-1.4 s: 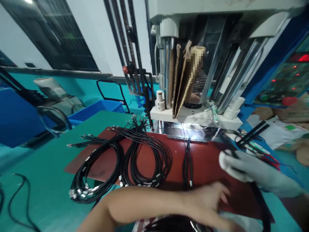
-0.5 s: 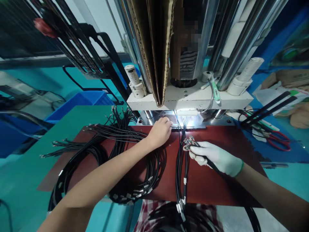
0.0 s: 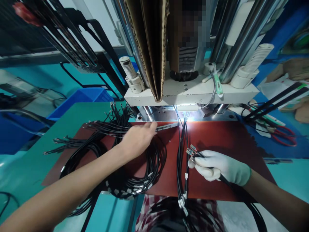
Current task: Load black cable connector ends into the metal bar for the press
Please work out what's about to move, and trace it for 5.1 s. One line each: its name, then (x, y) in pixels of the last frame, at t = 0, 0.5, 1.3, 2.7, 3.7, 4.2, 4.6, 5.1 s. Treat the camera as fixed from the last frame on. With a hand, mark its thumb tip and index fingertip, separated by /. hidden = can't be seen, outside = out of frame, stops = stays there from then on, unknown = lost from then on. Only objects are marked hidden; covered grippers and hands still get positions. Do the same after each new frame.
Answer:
long grey metal bar: (162, 128) (176, 142) (177, 140) (176, 141) (178, 143) (179, 143) (178, 143) (181, 145)
bundle of black cables with metal connectors: (225, 179) (212, 183) (209, 191) (206, 184) (207, 182) (206, 178) (210, 183) (210, 185)
left hand: (155, 133)/(153, 131) (185, 132)/(184, 145) (182, 136)/(178, 146) (178, 135)/(179, 147) (182, 140)/(180, 150) (182, 140)/(181, 150) (181, 139)/(181, 150) (185, 144)/(180, 152)
right hand: (194, 159)/(192, 169) (177, 160)/(184, 170) (174, 158)/(175, 165) (176, 156)/(181, 163) (187, 150)/(186, 158) (184, 152)/(184, 162) (180, 156)/(183, 160) (180, 161)/(183, 163)

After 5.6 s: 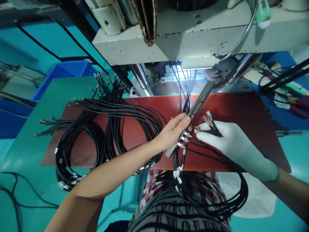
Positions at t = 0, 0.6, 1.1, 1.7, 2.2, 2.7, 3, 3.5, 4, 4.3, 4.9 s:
long grey metal bar: (190, 119) (194, 122) (191, 119) (191, 119) (193, 122) (193, 121) (193, 121) (194, 123) stops
left hand: (194, 117)/(190, 128) (196, 123)/(186, 131) (195, 119)/(188, 128) (194, 119)/(188, 127) (196, 120)/(189, 130) (197, 122)/(188, 130) (197, 121)/(186, 131) (195, 122)/(190, 131) (200, 126)/(188, 134) stops
right hand: (197, 132)/(197, 134) (192, 132)/(198, 139) (201, 128)/(199, 128) (197, 124)/(202, 129) (198, 125)/(202, 131) (197, 125)/(200, 129) (201, 124)/(202, 127) (206, 122)/(214, 132) (204, 123)/(213, 133) (226, 107)/(219, 117) (210, 118)/(211, 131)

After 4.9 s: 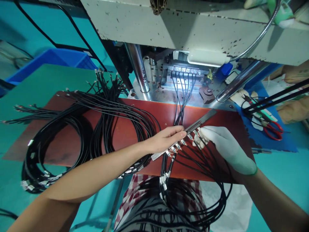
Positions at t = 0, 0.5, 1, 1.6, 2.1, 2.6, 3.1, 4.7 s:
long grey metal bar: (185, 133) (184, 133) (186, 135) (186, 135) (187, 134) (187, 133) (186, 133) (188, 121)
bundle of black cables with metal connectors: (212, 166) (211, 166) (208, 171) (205, 169) (198, 172) (199, 175) (199, 177) (206, 150)
bundle of black cables with white labels: (167, 165) (167, 165) (167, 165) (167, 165) (167, 165) (167, 165) (167, 165) (171, 136)
left hand: (190, 133)/(180, 141) (189, 133)/(181, 141) (189, 136)/(179, 142) (189, 135)/(179, 142) (189, 133)/(179, 141) (188, 133)/(179, 140) (188, 132)/(179, 140) (190, 102)/(189, 105)
right hand: (200, 130)/(200, 141) (199, 128)/(198, 142) (201, 140)/(204, 136) (200, 137)/(202, 140) (188, 151)/(191, 146) (185, 148)/(188, 153) (179, 151)/(181, 153) (181, 67)/(184, 64)

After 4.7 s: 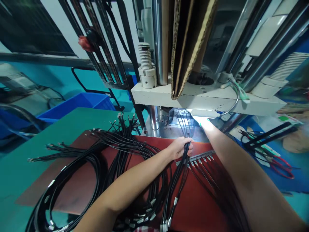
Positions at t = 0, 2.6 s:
bundle of black cables with white labels: (180, 173) (141, 199)
left hand: (194, 139)/(193, 142) (135, 153)/(140, 159)
right hand: (184, 111)/(185, 109) (185, 136)/(187, 136)

